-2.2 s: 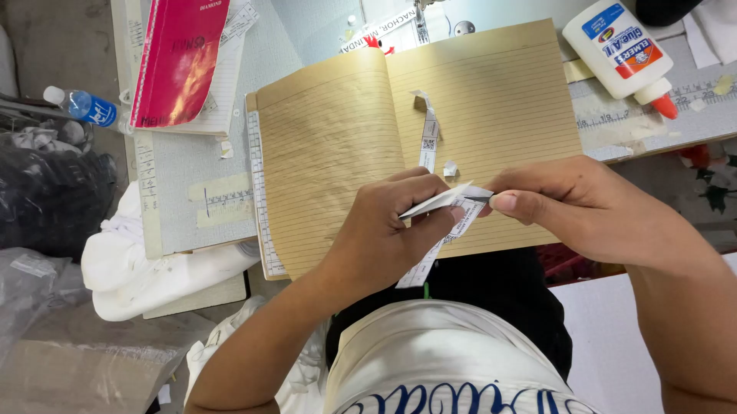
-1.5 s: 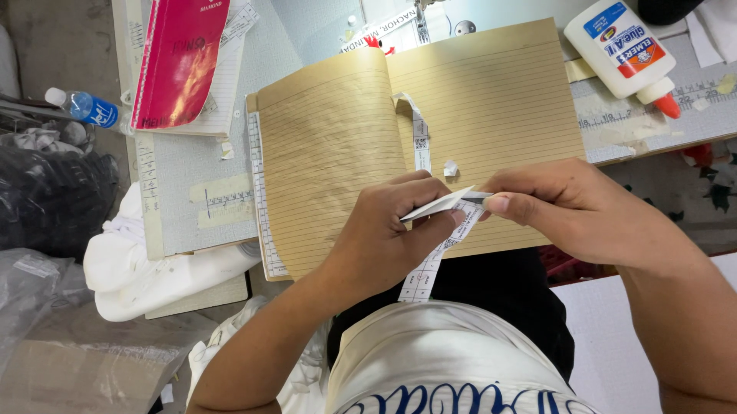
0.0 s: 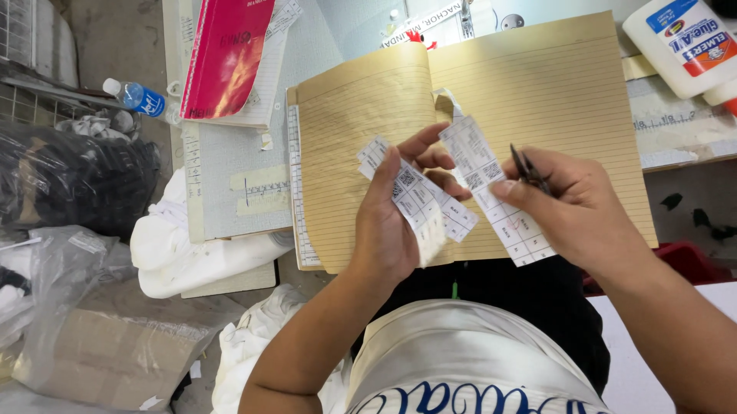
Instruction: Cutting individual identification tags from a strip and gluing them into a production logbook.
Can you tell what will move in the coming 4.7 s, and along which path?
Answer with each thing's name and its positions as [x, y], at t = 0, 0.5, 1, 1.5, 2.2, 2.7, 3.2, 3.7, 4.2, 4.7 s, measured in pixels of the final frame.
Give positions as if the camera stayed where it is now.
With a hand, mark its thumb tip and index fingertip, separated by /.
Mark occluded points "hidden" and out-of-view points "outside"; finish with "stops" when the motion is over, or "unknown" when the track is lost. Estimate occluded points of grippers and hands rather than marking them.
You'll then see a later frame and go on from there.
black thread snips: [529, 171] [489, 204] [452, 174] [396, 168] [322, 54] [226, 22] [342, 37] [419, 168] [459, 257] [503, 214]
bunch of white QR-code tags: [415, 198] [409, 197] [387, 194] [330, 189] [199, 114] [177, 121] [200, 121] [232, 166] [365, 203] [352, 211]
wide white tag strip: [493, 190] [433, 182] [414, 184] [353, 176] [304, 77] [231, 74] hidden hidden hidden hidden
narrow white tag strip: [449, 105] [449, 105] [449, 105] [449, 105] [449, 105] [449, 105] [449, 105] [423, 120] [381, 175] [399, 187]
red-covered notebook: [230, 52] [230, 52] [230, 52] [230, 52] [188, 53] [163, 52] [177, 46] [204, 54] stops
left hand: [387, 144]/[442, 128] [377, 153]/[407, 125] [300, 171]/[374, 130] [258, 170]/[317, 127] [204, 94]/[181, 88] [179, 103]/[165, 94] [211, 102]/[192, 94] [235, 133]/[229, 99] [406, 179]/[419, 181] [377, 173]/[391, 168]
right hand: [496, 190]/[493, 188] [457, 211]/[460, 205] [426, 189]/[433, 194] [372, 184]/[382, 191] [311, 83]/[318, 84] [233, 49]/[231, 50] [330, 59]/[325, 67] [420, 176]/[417, 159] [473, 234]/[445, 190] [461, 225]/[461, 227]

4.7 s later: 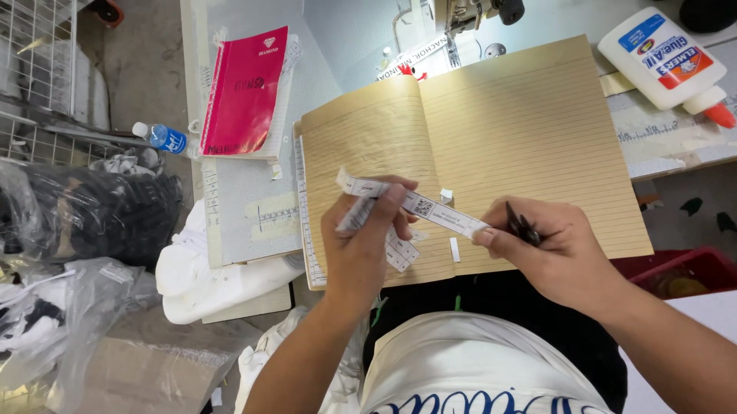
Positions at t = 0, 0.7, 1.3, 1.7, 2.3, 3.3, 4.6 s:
black thread snips: [522, 227] [617, 163] [589, 175] [460, 244] hidden [511, 203] [492, 209]
bunch of white QR-code tags: [378, 230] [417, 233] [418, 242] [393, 225] [400, 231] [400, 230] [412, 243]
narrow white tag strip: [417, 205] [501, 207] [498, 213] [455, 195] [509, 204] [470, 223] [469, 241]
left hand: [400, 193]/[413, 187] [452, 242]/[454, 239] [443, 249]/[450, 242] [430, 223]/[431, 214] [435, 228]/[438, 220] [437, 235]/[438, 221] [336, 185]/[416, 171]
right hand: [482, 239]/[481, 241] [564, 172]/[565, 176] [545, 185]/[545, 183] [473, 253]/[457, 265] [465, 250]/[455, 261] [483, 216]/[482, 211] [460, 225]/[460, 219]

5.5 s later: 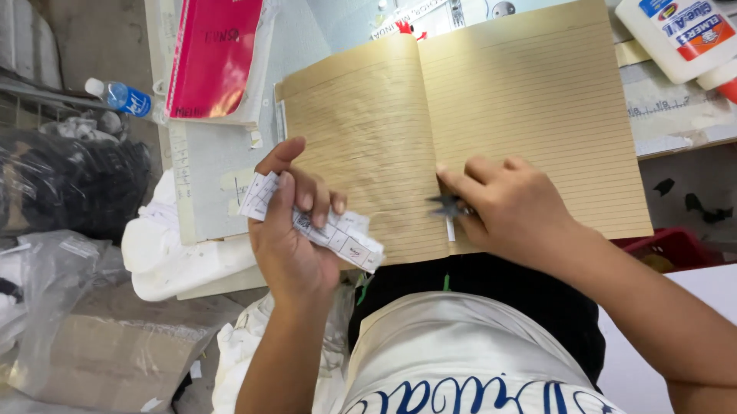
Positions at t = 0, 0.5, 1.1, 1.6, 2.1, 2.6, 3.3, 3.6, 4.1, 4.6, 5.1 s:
black thread snips: [453, 207] [442, 300] [526, 271] [601, 245] [622, 202] [640, 197] [423, 82] [360, 100] stops
bunch of white QR-code tags: [313, 223] [327, 238] [536, 279] [500, 311] [361, 267] [392, 269] [419, 292] [360, 285] [462, 250] [475, 243] [472, 243]
brown-paged logbook: [434, 145] [412, 145] [398, 153] [397, 146] [387, 143] [365, 152] stops
small crumpled paper scrap: [441, 170] [439, 253] hidden hidden hidden hidden hidden hidden hidden hidden hidden
small white paper sliver: [450, 230] [441, 277] hidden hidden hidden hidden hidden hidden hidden hidden hidden
left hand: [282, 177]/[293, 146] [321, 240]/[314, 193] [543, 273]/[565, 210] [483, 297]/[519, 264] [396, 256]/[403, 224] [378, 267]/[400, 218] [440, 287]/[461, 268] [365, 254]/[407, 227] [438, 244]/[440, 244] [456, 243]/[454, 238] [450, 232]/[452, 236]
right hand: [462, 213]/[443, 173] [454, 269]/[440, 256] [552, 311]/[545, 293] [581, 231]/[591, 197] [594, 202]/[603, 167] [614, 199]/[624, 173] [433, 96]/[426, 40] [438, 183]/[427, 160] [478, 250]/[463, 245] [494, 245]/[479, 231] [496, 230]/[478, 222]

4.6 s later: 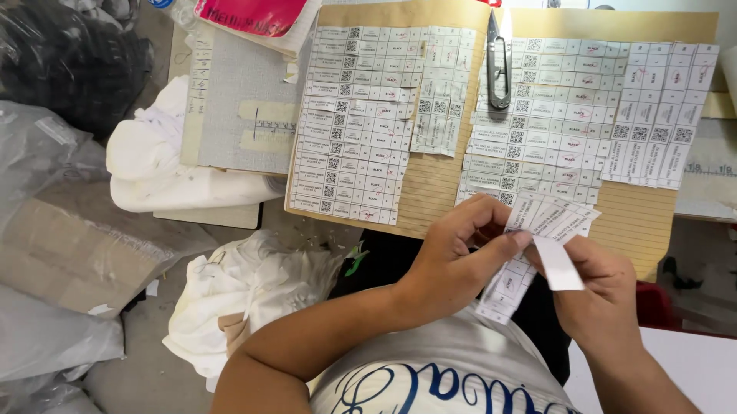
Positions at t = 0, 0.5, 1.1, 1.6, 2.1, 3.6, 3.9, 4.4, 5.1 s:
bunch of white QR-code tags: [532, 247] [530, 246] [517, 264] [563, 309] [555, 318] [566, 334] [566, 335] [595, 330] [470, 294]
brown-paged logbook: [470, 121] [470, 121] [470, 121] [470, 121] [470, 121] [470, 121] [470, 121] [470, 121] [517, 120]
Elmer's glue bottle: outside outside outside outside outside [712, 212] outside outside outside
left hand: [523, 242]/[519, 236] [520, 229]/[518, 233] [552, 255]/[575, 225] [529, 296]/[578, 270] [530, 297]/[539, 284] [540, 314]/[549, 299] [541, 311]/[552, 295] [565, 308]/[608, 277] [458, 282]/[506, 234]
right hand: [543, 254]/[530, 237] [552, 240]/[533, 227] [532, 266]/[516, 258] outside outside [647, 216]/[693, 196] outside outside outside

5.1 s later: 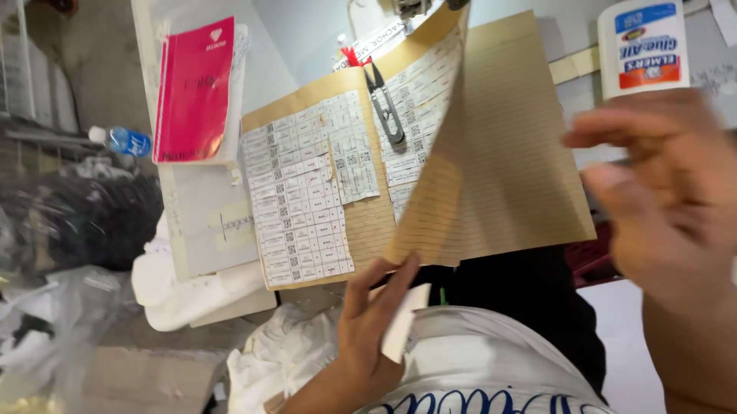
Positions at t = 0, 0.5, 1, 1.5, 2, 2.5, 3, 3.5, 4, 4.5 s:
bunch of white QR-code tags: [404, 322] [389, 304] [430, 323] [426, 308] [524, 200] [517, 198] [524, 200] [534, 246] [572, 209] [559, 230]
brown-paged logbook: [386, 167] [387, 164] [382, 180] [382, 180] [382, 180] [375, 190] [358, 211] [357, 211] [368, 209] [359, 198]
left hand: [399, 313]/[410, 261] [385, 289]/[396, 251] [429, 307]/[452, 270] [428, 314]/[436, 268] [357, 286]/[295, 252] [356, 286]/[286, 255] [425, 310]/[419, 293] [515, 365]/[529, 357] [407, 288]/[391, 262] [347, 285]/[344, 253]
right hand: [600, 166]/[592, 122] [608, 342]/[598, 269] [616, 331]/[606, 260] [451, 307]/[429, 275] [546, 199]/[545, 201] [541, 197]/[534, 196] [540, 197]/[536, 200] [555, 202]/[553, 204] [602, 211]/[603, 208] [580, 232]/[575, 229]

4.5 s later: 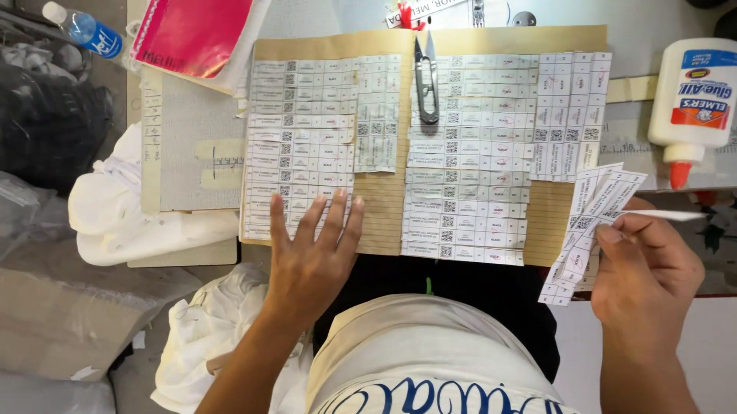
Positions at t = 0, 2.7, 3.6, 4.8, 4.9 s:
black thread snips: [426, 78] [426, 78] [426, 78] [427, 55] [435, 66]
bunch of white QR-code tags: [587, 227] [297, 232] [490, 115] [436, 97] [437, 74]
left hand: [350, 236]/[356, 201] [306, 215]/[335, 211] [342, 199]/[330, 167] [409, 105]/[421, 76] [421, 120]/[432, 94]

